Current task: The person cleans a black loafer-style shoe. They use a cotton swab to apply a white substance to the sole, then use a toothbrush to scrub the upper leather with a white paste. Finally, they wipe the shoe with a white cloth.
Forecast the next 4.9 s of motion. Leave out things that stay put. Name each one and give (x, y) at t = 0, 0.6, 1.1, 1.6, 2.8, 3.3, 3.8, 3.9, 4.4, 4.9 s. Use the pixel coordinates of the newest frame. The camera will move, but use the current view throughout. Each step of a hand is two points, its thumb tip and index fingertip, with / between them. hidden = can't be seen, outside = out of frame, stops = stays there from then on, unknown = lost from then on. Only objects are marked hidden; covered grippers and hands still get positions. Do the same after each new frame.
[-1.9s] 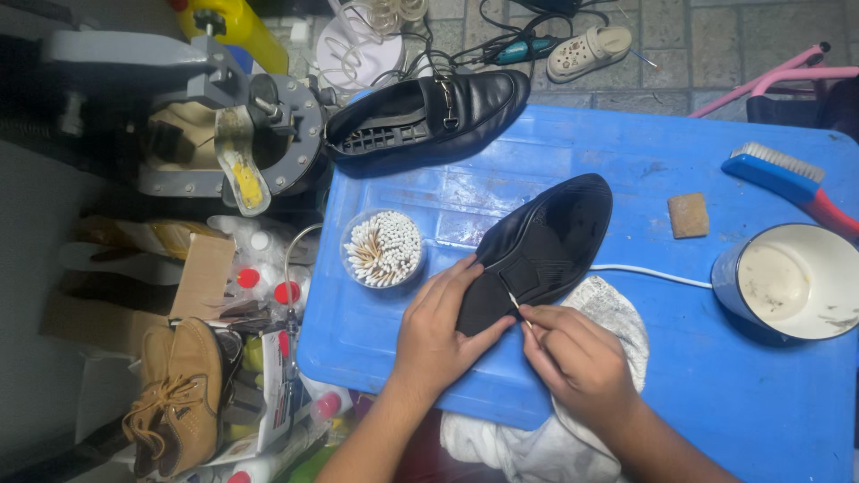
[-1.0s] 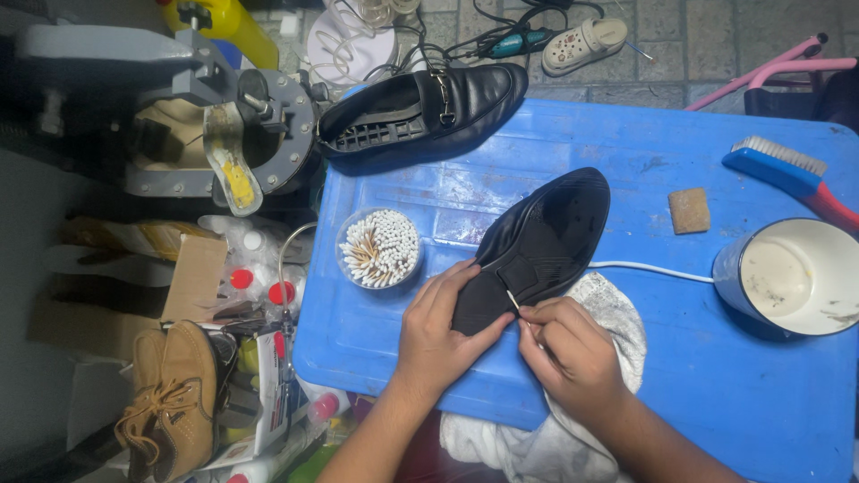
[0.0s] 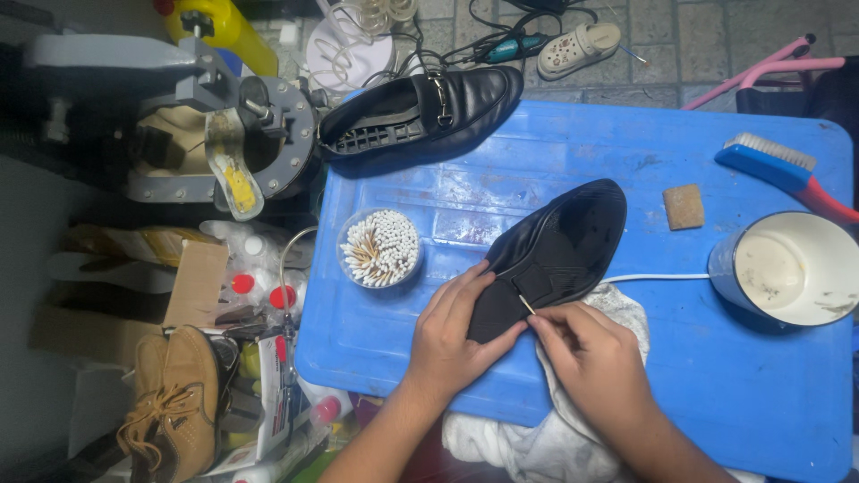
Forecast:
black leather loafer: (549, 259) (553, 264) (551, 259) (552, 263) (532, 273) (532, 273) (587, 270) (595, 269) (590, 264) (573, 254)
wooden cotton swab: (532, 311) (527, 308) (526, 305) (518, 287) hidden hidden hidden hidden hidden hidden
wooden cotton swab: hidden hidden hidden hidden hidden hidden outside outside outside (574, 319)
left hand: (519, 325)/(489, 275) (521, 330)/(492, 282) (519, 328)/(491, 278) (520, 333)/(497, 281) (263, 313)/(255, 300) (347, 314)/(335, 297) (539, 341)/(526, 274) (545, 334)/(532, 272) (542, 326)/(522, 268) (536, 320)/(510, 265)
right hand: (537, 326)/(540, 316) (529, 316)/(535, 323) (531, 315)/(534, 321) (524, 299)/(534, 303) (421, 289)/(417, 274) (371, 265)/(368, 250) outside outside outside (582, 336)/(607, 340)

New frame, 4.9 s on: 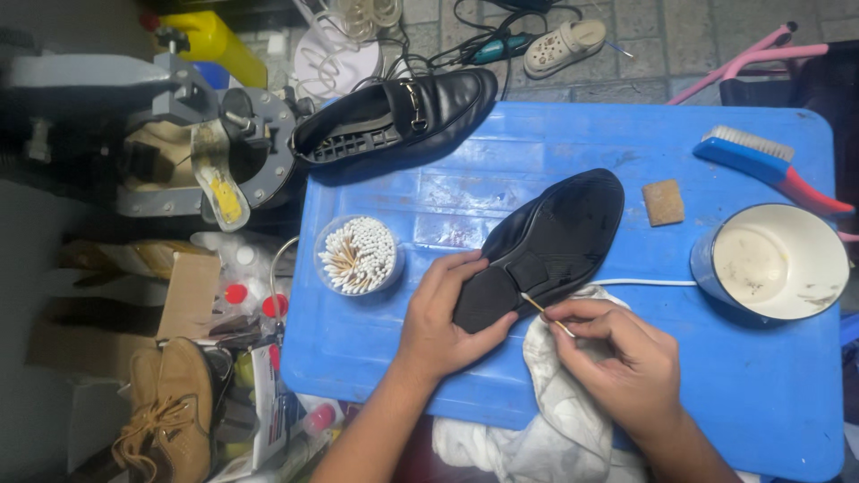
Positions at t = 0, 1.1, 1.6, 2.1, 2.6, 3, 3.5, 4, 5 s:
wooden cotton swab: (548, 314) (526, 297) (526, 300) (526, 298) (521, 291) (519, 288) (524, 279) (540, 310) (556, 302)
right hand: (556, 330)/(579, 333) (532, 318)/(537, 308) (533, 324)/(538, 310) (533, 321)/(536, 311) (527, 312)/(531, 303) (524, 307)/(527, 299) (534, 294)/(535, 290) (543, 326)/(546, 312) (556, 311)/(561, 302)

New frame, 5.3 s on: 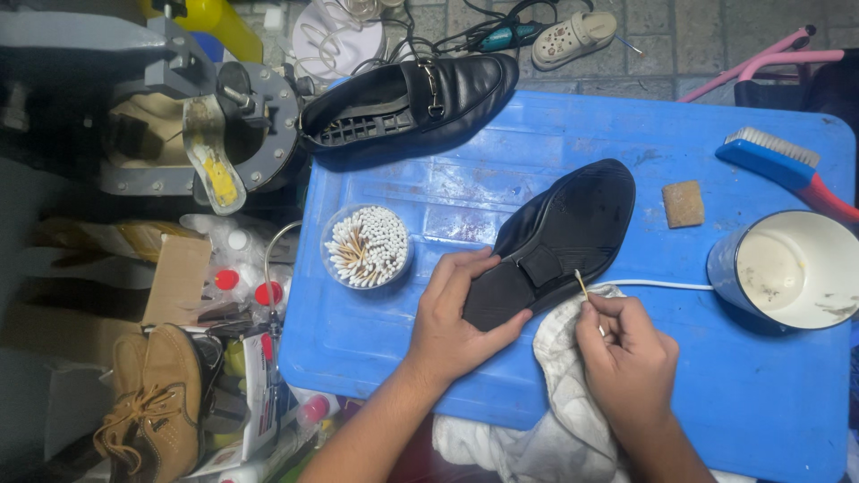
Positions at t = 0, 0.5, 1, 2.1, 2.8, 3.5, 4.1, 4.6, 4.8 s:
wooden cotton swab: (587, 295) (576, 301) (577, 287) (625, 259) (617, 273) (614, 272) (595, 267) (584, 265) (572, 261)
left hand: (524, 315)/(494, 260) (524, 316)/(495, 259) (526, 318)/(498, 263) (513, 310)/(510, 247) (549, 300)/(547, 214) stops
right hand: (586, 305)/(590, 299) (579, 313)/(583, 301) (577, 300)/(582, 280) (631, 269)/(633, 256) (609, 280)/(614, 264) (606, 278)/(610, 267) (588, 277)/(592, 268) (580, 275)/(583, 265) (573, 272)/(578, 265)

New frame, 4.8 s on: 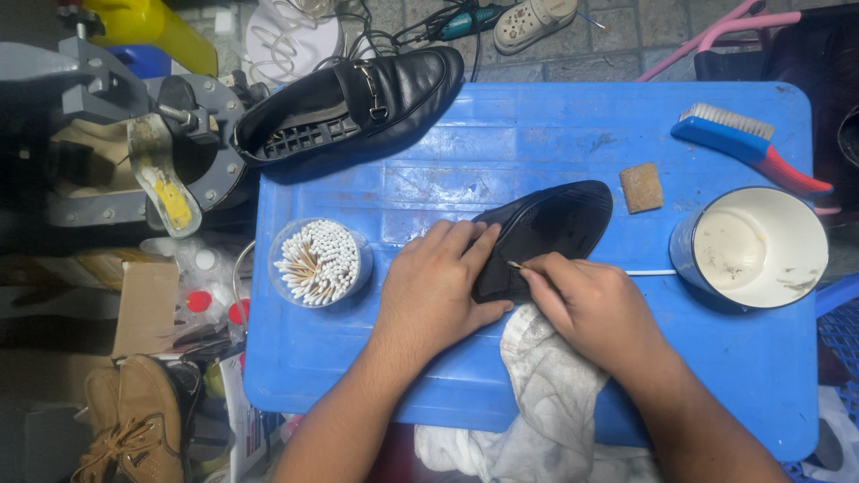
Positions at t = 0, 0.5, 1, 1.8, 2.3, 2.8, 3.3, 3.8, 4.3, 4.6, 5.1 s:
black leather loafer: (511, 247) (511, 247) (509, 246) (516, 251) (521, 244) (524, 225) (512, 235) (504, 237) (481, 236) (519, 272) (524, 281)
wooden cotton swab: (526, 268) (536, 278) (544, 278) (531, 278) (552, 274) (615, 261) (577, 256) (583, 261) (593, 225) hidden hidden
left hand: (502, 312)/(494, 225) (503, 310)/(493, 224) (502, 312)/(491, 225) (500, 315)/(498, 228) (506, 310)/(498, 222) (502, 288)/(485, 212) (509, 298)/(496, 199) (451, 250)/(452, 202) (460, 295)/(460, 228) (493, 371)/(508, 354) (404, 375)/(373, 322)
right hand: (527, 280)/(533, 271) (537, 289)/(541, 280) (539, 284)/(544, 283) (533, 284)/(539, 280) (559, 283)/(562, 274) (617, 262)/(615, 251) (583, 256)/(579, 254) (582, 264)/(589, 257) (600, 249)/(600, 236) (649, 313)/(606, 198) (652, 255)/(621, 191)

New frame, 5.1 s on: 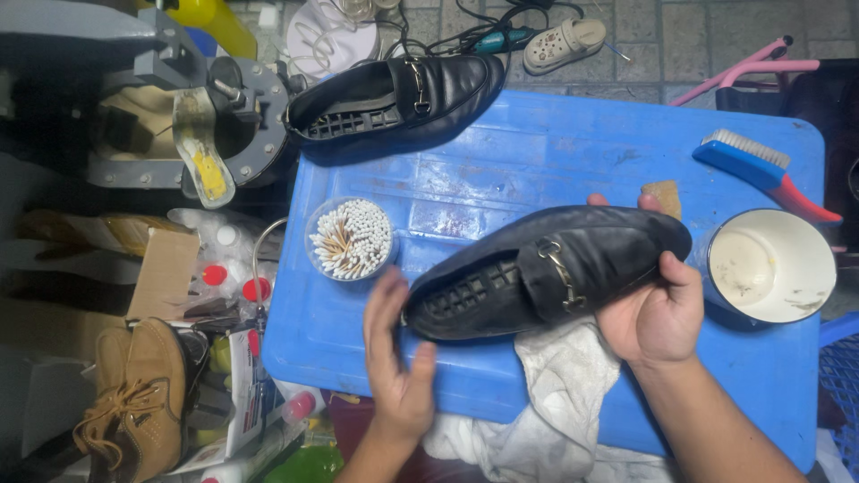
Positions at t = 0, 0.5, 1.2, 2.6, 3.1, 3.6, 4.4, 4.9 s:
black leather loafer: (545, 272) (535, 268) (527, 280) hidden (523, 266) (496, 283) (450, 263) (510, 254)
clear tub of cotton swabs: (350, 239) (350, 239) (350, 239) outside hidden hidden hidden hidden
white toothbrush: (583, 265) (583, 265) (583, 265) (583, 265) (583, 265) (583, 265) (704, 287) outside
left hand: (430, 343)/(403, 292) (469, 334)/(468, 314) (375, 302)/(332, 280) unknown
right hand: (670, 252)/(643, 195) (612, 285)/(642, 191) (661, 238)/(621, 221) unknown

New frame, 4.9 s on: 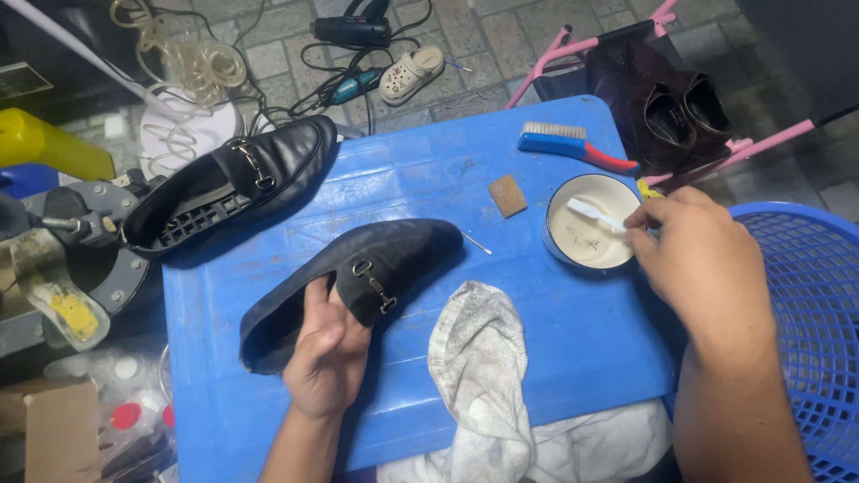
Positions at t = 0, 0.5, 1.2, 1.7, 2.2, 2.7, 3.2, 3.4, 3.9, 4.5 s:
black leather loafer: (352, 286) (354, 274) (339, 272) (340, 273) (349, 273) (353, 263) (344, 256) (342, 256) (346, 261) (350, 257)
white toothbrush: (623, 231) (641, 211) (407, 275) (462, 238) (432, 262) (454, 237) (412, 275) (405, 286) (409, 253) (412, 267)
left hand: (334, 327)/(344, 245) (333, 282)/(359, 233) (305, 305)/(336, 235) (295, 294)/(341, 239) (317, 294)/(355, 241) (281, 282)/(367, 233) (240, 285)/(366, 228) (237, 287)/(363, 228) (245, 288)/(372, 232) (246, 284)/(374, 238)
right hand: (630, 239)/(633, 226) (647, 230)/(647, 213) (433, 281)/(435, 274) (461, 261)/(463, 252) (450, 270)/(453, 265) (453, 256)/(456, 251) (426, 288)/(428, 277) (414, 301)/(416, 292) (414, 281)/(413, 272) (420, 288)/(421, 278)

